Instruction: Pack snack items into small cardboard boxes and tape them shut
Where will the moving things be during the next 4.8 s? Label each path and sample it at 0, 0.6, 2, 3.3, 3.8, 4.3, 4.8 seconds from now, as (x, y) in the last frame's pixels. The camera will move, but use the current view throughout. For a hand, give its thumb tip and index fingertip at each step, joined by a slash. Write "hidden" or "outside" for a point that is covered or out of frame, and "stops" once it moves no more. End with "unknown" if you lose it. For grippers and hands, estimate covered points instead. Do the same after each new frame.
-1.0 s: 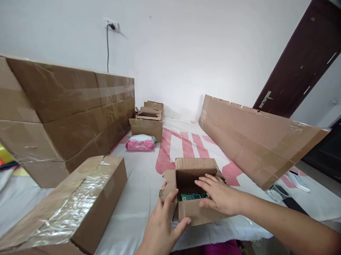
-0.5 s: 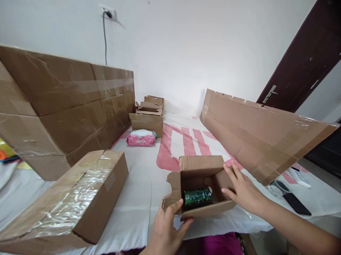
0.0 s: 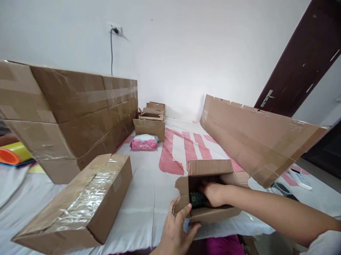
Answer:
small cardboard box with notched flaps: (210, 193) (173, 173) (172, 174) (171, 173) stops
green and white snack packet: (199, 199) (238, 154) (213, 199) stops
left hand: (194, 221)/(188, 207) (142, 183)/(146, 176) (153, 177)/(150, 192) stops
right hand: (207, 206)/(198, 194) (239, 161)/(235, 149) (197, 170)/(201, 160) (172, 176)/(170, 178) (171, 179)/(173, 183) (170, 179)/(171, 179) (173, 170)/(173, 173)

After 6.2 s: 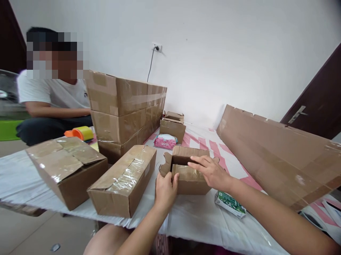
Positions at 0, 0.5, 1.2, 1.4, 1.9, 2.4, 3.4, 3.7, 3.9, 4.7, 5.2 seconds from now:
small cardboard box with notched flaps: (191, 174) (193, 173) (200, 176) (201, 177) (202, 177) (203, 180) (190, 173) (191, 175) (193, 175) (197, 175) (200, 178)
strip of clear tape: (192, 172) (198, 175) (208, 181) (211, 184) (216, 186) (226, 188) (270, 238) (270, 236) (275, 233) (268, 243) (263, 231)
left hand: (176, 173)/(174, 183) (178, 175)/(175, 186) (184, 179)/(181, 189) (184, 179)/(180, 190) (186, 179)/(182, 190) (185, 178)/(180, 189) (176, 176)/(169, 186) (175, 176)/(170, 185) (175, 179)/(174, 176) (177, 183)/(175, 173) (182, 190)/(191, 186)
right hand: (203, 170)/(189, 165) (205, 169)/(204, 174) (219, 178)/(217, 182) (222, 183)/(218, 186) (229, 184)/(223, 187) (238, 182)/(232, 184) (280, 247)/(281, 248) (279, 240)/(275, 228) (280, 231)/(276, 229) (270, 246)/(267, 245) (263, 224)/(263, 225)

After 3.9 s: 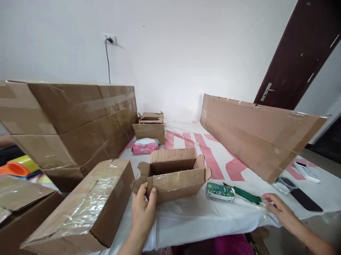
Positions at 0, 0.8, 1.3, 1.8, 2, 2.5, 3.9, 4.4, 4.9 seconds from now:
small cardboard box with notched flaps: (173, 178) (173, 180) (176, 182) (182, 188) (185, 193) (184, 204) (177, 174) (147, 152) (147, 151)
strip of clear tape: (260, 205) (256, 216) (250, 208) stops
left hand: (153, 188)/(153, 185) (152, 196)/(148, 185) (158, 202)/(167, 194) (177, 221)/(169, 221) (171, 211)/(169, 215) (177, 209)/(173, 191) (161, 189)/(158, 175) (163, 195)/(165, 183) (175, 202)/(178, 191)
right hand: (264, 202)/(261, 201) (258, 218)/(256, 218) (249, 201)/(250, 202) (193, 156)/(192, 147) (191, 160)/(192, 160) (195, 191)/(189, 195) (202, 179)/(198, 177) (167, 154)/(163, 144) (228, 182)/(227, 175)

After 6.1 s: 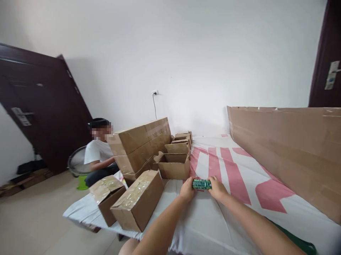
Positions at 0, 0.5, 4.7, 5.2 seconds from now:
green and white snack packet: (201, 184) (175, 181) (173, 171) (173, 171)
green-handled knife: (293, 239) (293, 239) (293, 239) (283, 230)
wide taped cardboard box: (108, 198) (108, 198) (200, 208) (199, 208)
left hand: (196, 185)/(195, 179) (178, 190)/(177, 180) (169, 196)/(174, 194) (174, 190)/(174, 198)
right hand: (210, 190)/(206, 180) (184, 196)/(178, 190) unknown

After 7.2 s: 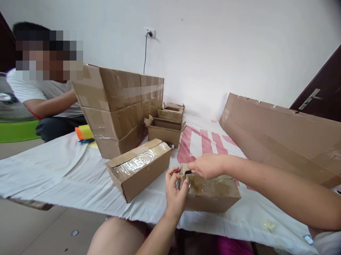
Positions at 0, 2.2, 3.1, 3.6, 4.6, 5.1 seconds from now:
green-handled knife: (191, 172) (252, 220) stops
wide taped cardboard box: (210, 191) (215, 191) (217, 198) (210, 198) (212, 196) (213, 196)
left hand: (186, 179)/(184, 182) (184, 186)/(182, 173) (193, 186)/(196, 182) (191, 191)/(195, 180) (193, 189)/(195, 182) (195, 188)/(191, 173)
right hand: (193, 173)/(192, 174) (232, 177)/(231, 178) (261, 186)/(255, 181) (219, 205)/(215, 191) (224, 186)/(216, 179) (223, 184)/(215, 178)

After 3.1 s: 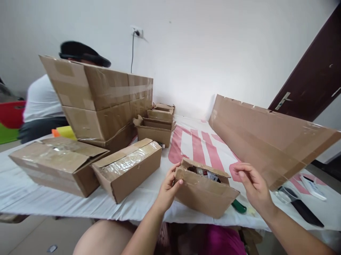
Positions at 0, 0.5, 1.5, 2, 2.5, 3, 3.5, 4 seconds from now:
left hand: (183, 179)/(187, 176) (182, 184)/(186, 175) (183, 183)/(185, 176) (185, 182)/(182, 169) (182, 183)/(179, 169) (181, 179)/(178, 169) (183, 182)/(182, 178) (185, 182)/(185, 180)
right hand: (241, 173)/(237, 170) (207, 195)/(204, 183) (211, 177)/(204, 172) (211, 175)/(204, 171) (208, 176)/(203, 174) (209, 177)/(204, 169) (199, 174)/(195, 164) (194, 181)/(187, 181)

